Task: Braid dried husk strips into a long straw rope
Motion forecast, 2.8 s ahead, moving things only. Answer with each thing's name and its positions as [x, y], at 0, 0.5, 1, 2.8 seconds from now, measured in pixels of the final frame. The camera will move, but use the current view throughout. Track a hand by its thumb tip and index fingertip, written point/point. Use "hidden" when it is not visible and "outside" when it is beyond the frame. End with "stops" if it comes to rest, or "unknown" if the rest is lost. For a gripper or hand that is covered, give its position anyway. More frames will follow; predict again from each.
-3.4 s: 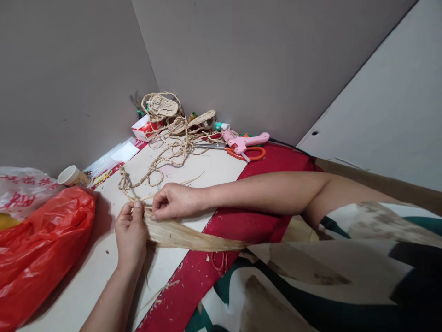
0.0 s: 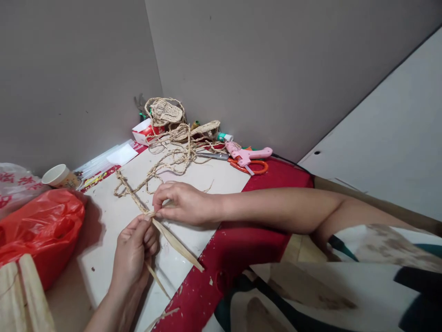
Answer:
thin husk strip: [162, 207] [152, 212] [154, 209] [147, 259]
right hand: [158, 213]/[159, 214] [159, 212]/[156, 208] [159, 213]/[156, 219] [144, 218]/[152, 215]

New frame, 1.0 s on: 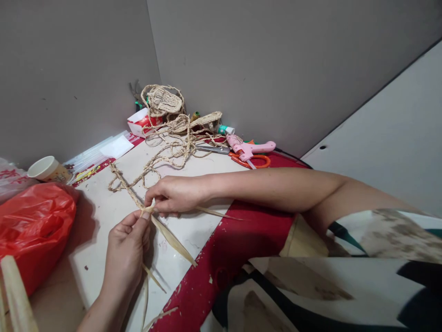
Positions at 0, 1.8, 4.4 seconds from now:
thin husk strip: [151, 206] [142, 259] hidden
right hand: [156, 210]/[152, 216] [140, 216]/[148, 212] [148, 218]/[157, 218]

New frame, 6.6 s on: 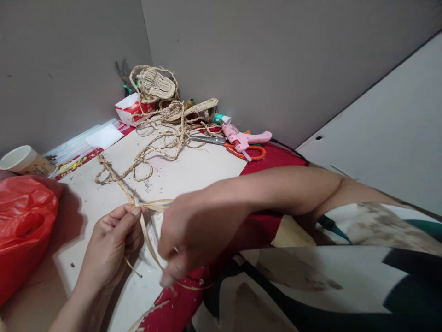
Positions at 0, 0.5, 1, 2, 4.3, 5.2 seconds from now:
braided straw rope: [122, 184] [123, 184] [126, 186] [121, 184] [88, 186] [111, 194]
wide dried corn husk: hidden hidden outside outside [159, 250] [194, 241]
left hand: [143, 209]/[139, 221] [145, 208]/[145, 216] [144, 218]/[145, 228] [142, 207]/[144, 222] [137, 210]/[140, 215] [137, 208]/[140, 216]
right hand: [162, 278]/[191, 256] [139, 213]/[157, 214] [147, 209]/[154, 217] [143, 214]/[146, 222] [117, 215]/[133, 200] [147, 233]/[152, 234]

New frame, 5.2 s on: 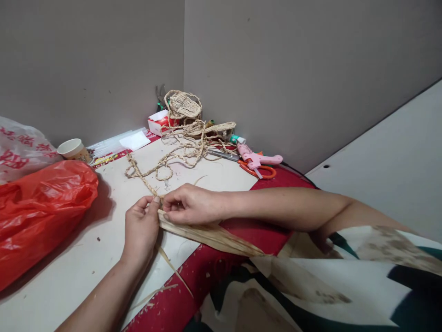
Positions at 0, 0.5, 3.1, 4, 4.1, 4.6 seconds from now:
braided straw rope: [144, 182] [143, 183] [136, 172] [150, 174] [150, 172] [156, 174]
wide dried corn husk: [206, 236] [206, 238] [16, 265] stops
long husk strip: hidden hidden [191, 206] [213, 210] [211, 215] [174, 259]
right hand: [169, 219]/[173, 220] [168, 221]/[177, 225] [144, 191]/[140, 202] [176, 199]/[170, 196] [174, 196]/[172, 190] [179, 208]/[172, 201]

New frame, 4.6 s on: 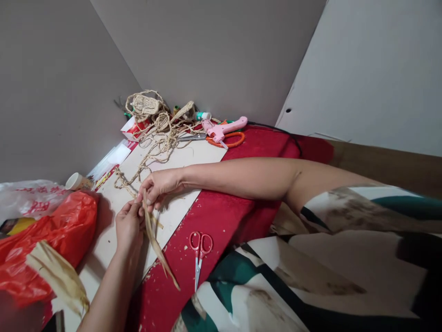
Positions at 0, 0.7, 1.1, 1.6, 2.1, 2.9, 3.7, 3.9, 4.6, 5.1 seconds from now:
braided straw rope: [129, 186] [129, 190] [127, 190] [127, 191] [126, 192] stops
long husk strip: [156, 244] [150, 249] [151, 243] [154, 235] [166, 235] [170, 250] [170, 241] [162, 221] [159, 195] [174, 212]
left hand: [144, 199]/[140, 208] [141, 200]/[139, 204] [139, 201]/[141, 203] [140, 202]/[140, 204] [136, 202]/[137, 207] [134, 203]/[139, 207] [136, 201]/[138, 207] [136, 201]/[136, 209] [136, 201]/[137, 208] [139, 204]/[138, 212]
right hand: [148, 208]/[143, 203] [145, 217]/[150, 211] [139, 212]/[147, 204] [141, 213]/[145, 209] [146, 215]/[149, 211] [148, 218]/[151, 218] [150, 210]/[152, 212] [144, 179]/[145, 179] unknown

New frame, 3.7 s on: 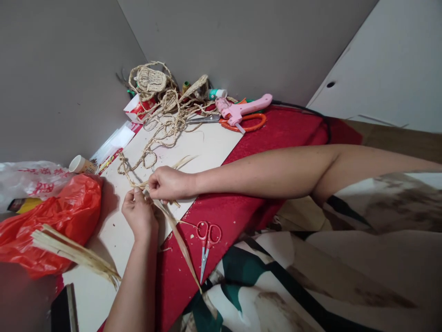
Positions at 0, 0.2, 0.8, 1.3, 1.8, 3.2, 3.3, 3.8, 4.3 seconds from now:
long husk strip: [174, 229] [166, 209] [163, 181] [179, 199] hidden [165, 186] [184, 207] [186, 206] [189, 204]
narrow husk offcut: hidden hidden hidden [149, 194] [90, 250] stops
right hand: [154, 196]/[156, 199] [147, 163]/[149, 164] unknown

